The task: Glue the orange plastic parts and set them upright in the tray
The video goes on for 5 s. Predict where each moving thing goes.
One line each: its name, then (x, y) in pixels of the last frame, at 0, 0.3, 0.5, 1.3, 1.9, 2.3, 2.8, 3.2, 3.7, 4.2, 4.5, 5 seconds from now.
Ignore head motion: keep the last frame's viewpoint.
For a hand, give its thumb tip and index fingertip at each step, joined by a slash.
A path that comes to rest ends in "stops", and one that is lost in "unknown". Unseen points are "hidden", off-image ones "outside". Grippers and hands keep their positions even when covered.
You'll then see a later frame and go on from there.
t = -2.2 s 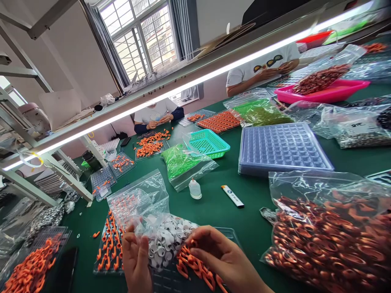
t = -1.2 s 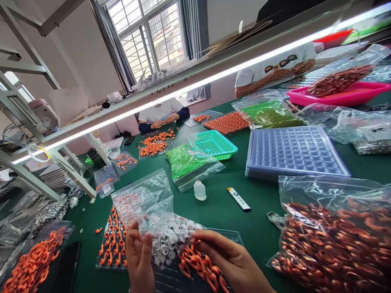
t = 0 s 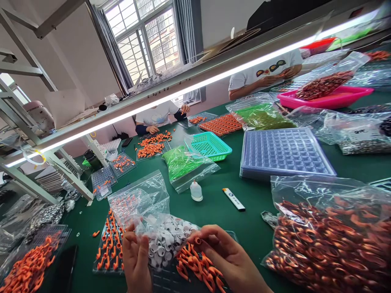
right hand: (202, 241)/(198, 240) (199, 241)/(195, 243) (199, 240)/(195, 240) (195, 245)/(190, 235) (195, 246)/(191, 237) (197, 238)/(193, 235) (197, 239)/(191, 236) (198, 236)/(192, 237) stops

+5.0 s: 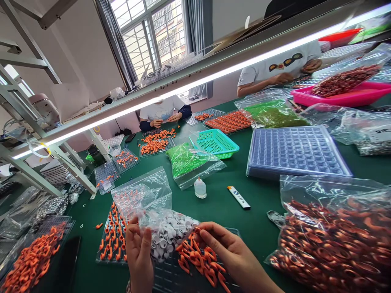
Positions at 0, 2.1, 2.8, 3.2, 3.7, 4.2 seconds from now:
clear bag of white plastic rings: (159, 221) (155, 214) (155, 217) stops
left hand: (144, 229)/(142, 235) (144, 220)/(137, 226) (142, 224)/(137, 230) stops
right hand: (200, 231)/(194, 234) (195, 227)/(196, 223) (200, 233)/(195, 226) stops

